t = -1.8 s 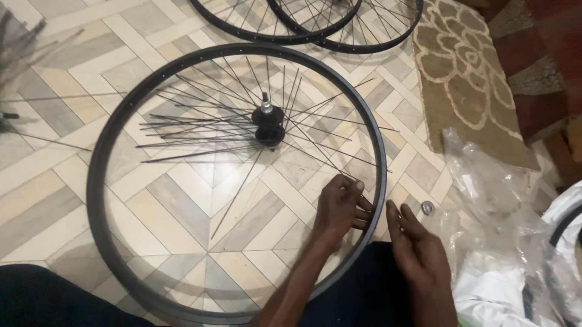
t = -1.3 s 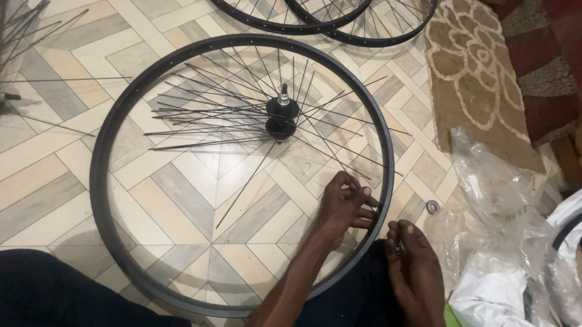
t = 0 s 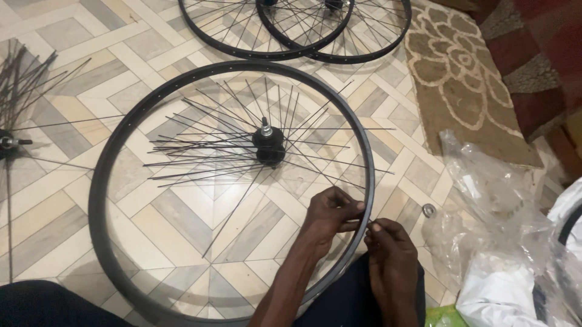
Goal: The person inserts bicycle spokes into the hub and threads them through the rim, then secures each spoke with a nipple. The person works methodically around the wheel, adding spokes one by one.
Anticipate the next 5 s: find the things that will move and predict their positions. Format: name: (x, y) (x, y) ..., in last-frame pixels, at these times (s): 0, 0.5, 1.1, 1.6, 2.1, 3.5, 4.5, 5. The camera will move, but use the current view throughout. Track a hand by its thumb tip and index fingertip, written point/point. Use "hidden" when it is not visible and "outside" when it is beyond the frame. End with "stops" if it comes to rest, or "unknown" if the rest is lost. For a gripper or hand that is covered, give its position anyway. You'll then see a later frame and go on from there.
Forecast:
black bicycle rim: (232, 193) (231, 194) (230, 193) (230, 188) (235, 185) (258, 185) (247, 185) (249, 194)
left hand: (362, 205)/(351, 205) (362, 205)/(351, 204) (359, 204)/(348, 204) (355, 205)/(343, 204) (356, 203)/(344, 202) (261, 158)/(265, 165) (334, 201)/(331, 203) (352, 194)/(348, 199)
right hand: (377, 228)/(379, 222) (386, 220)/(375, 217) (375, 217)/(367, 213) (372, 220)/(367, 215) (377, 218)/(360, 224) (351, 215)/(365, 193) (360, 196)/(363, 183) (389, 223)/(382, 209)

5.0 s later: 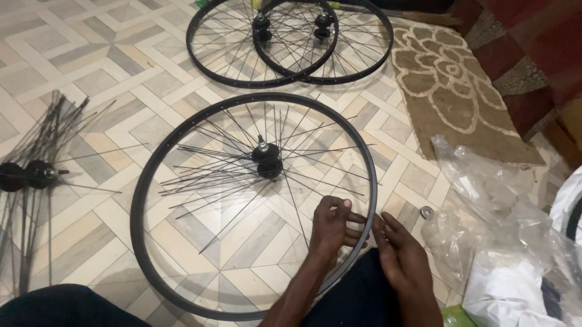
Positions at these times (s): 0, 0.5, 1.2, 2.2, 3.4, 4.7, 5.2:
black bicycle rim: (254, 206) (254, 204) (238, 198) (238, 200) (239, 199) (250, 199) (243, 193)
left hand: (349, 200)/(347, 205) (354, 196)/(347, 202) (345, 193)/(346, 202) (344, 197)/(343, 206) (336, 193)/(340, 200) (353, 196)/(348, 200) (355, 198)/(353, 203)
right hand: (388, 225)/(381, 213) (397, 233)/(391, 226) (379, 219)/(374, 215) (374, 207)/(361, 208) (370, 204)/(362, 207) (386, 231)/(382, 222) (386, 228)/(384, 225)

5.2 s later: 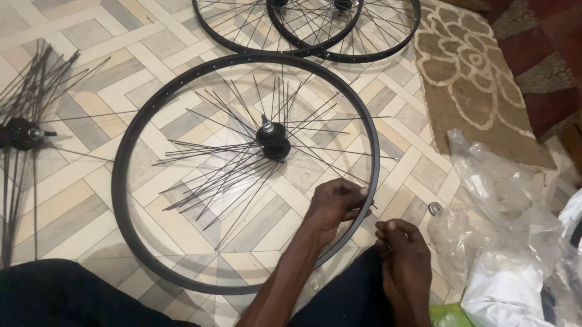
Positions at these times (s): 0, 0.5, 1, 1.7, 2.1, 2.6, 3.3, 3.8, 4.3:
black bicycle rim: (246, 174) (245, 175) (244, 177) (244, 177) (243, 179) (245, 177) (261, 178) stops
left hand: (364, 189)/(361, 193) (356, 186)/(345, 184) (356, 188)/(345, 187) (355, 188)/(343, 186) (353, 189)/(342, 187) (353, 188)/(343, 187) (300, 179)/(298, 168) (258, 171)/(258, 169) (287, 180)/(275, 162)
right hand: (392, 223)/(390, 219) (378, 212)/(376, 205) (384, 205)/(374, 204) (382, 205)/(371, 205) (383, 207)/(369, 207) (379, 208)/(371, 206) (348, 213)/(350, 207) (349, 211)/(350, 200) (350, 205)/(352, 202)

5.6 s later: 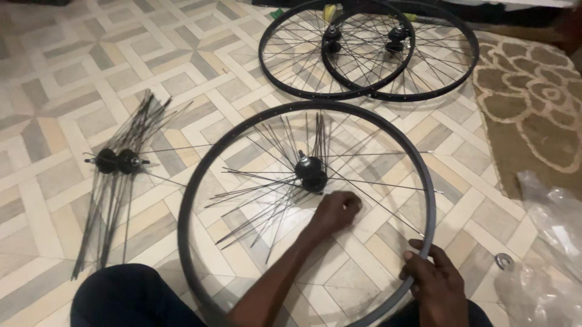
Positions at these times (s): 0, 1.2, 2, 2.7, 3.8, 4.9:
black bicycle rim: (306, 218) (314, 221) (312, 220) (312, 220) (296, 215) (287, 212)
left hand: (365, 196)/(359, 188) (293, 187)/(295, 180) (326, 200)/(329, 199) (296, 203)/(306, 194) (402, 236)/(399, 239) (394, 232)/(389, 239)
right hand: (412, 260)/(410, 251) (415, 253)/(413, 243) (415, 252)/(413, 241) (414, 252)/(412, 242) (446, 286)/(442, 269) (419, 257)/(411, 253)

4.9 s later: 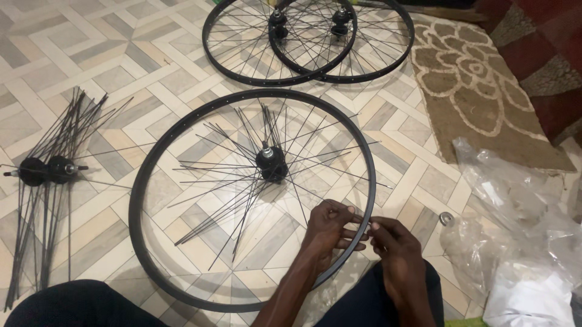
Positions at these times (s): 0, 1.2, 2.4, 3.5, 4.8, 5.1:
black bicycle rim: (252, 200) (250, 201) (265, 193) (265, 189) (258, 192) (257, 192)
left hand: (353, 204)/(349, 211) (337, 221)/(317, 202) (365, 206)/(362, 212) (367, 199)/(362, 199) (360, 207)/(357, 206) (359, 208)/(356, 206)
right hand: (376, 223)/(370, 221) (372, 217)/(365, 226) (410, 242)/(404, 234) (394, 234)/(395, 229) (382, 221)/(375, 222) (383, 223)/(379, 221)

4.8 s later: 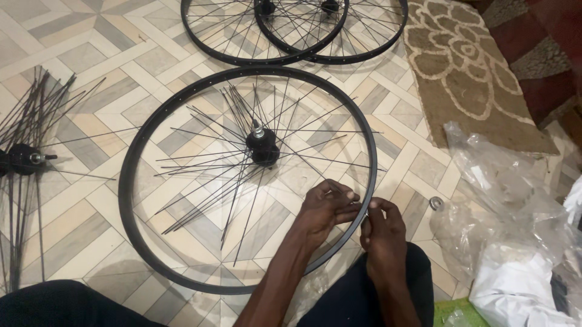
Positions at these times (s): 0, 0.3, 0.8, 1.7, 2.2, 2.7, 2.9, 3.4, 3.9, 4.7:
black bicycle rim: (247, 180) (247, 179) (250, 179) (277, 174) (281, 173) (282, 175) (279, 175) (259, 176) stops
left hand: (352, 193)/(348, 192) (351, 194)/(347, 192) (352, 193)/(348, 190) (267, 158)/(261, 147) (241, 165)/(240, 165) (249, 172)/(258, 171) (280, 199)/(282, 191) (344, 204)/(343, 209) (358, 193)/(352, 198) (359, 190)/(354, 195)
right hand: (374, 207)/(367, 207) (375, 209)/(371, 207) (379, 206)/(367, 214) (366, 204)/(365, 197) (370, 215)/(365, 198) (371, 203)/(370, 194) (373, 205)/(370, 189) (384, 196)/(375, 191) (398, 217)/(391, 211) (382, 215)/(386, 209)

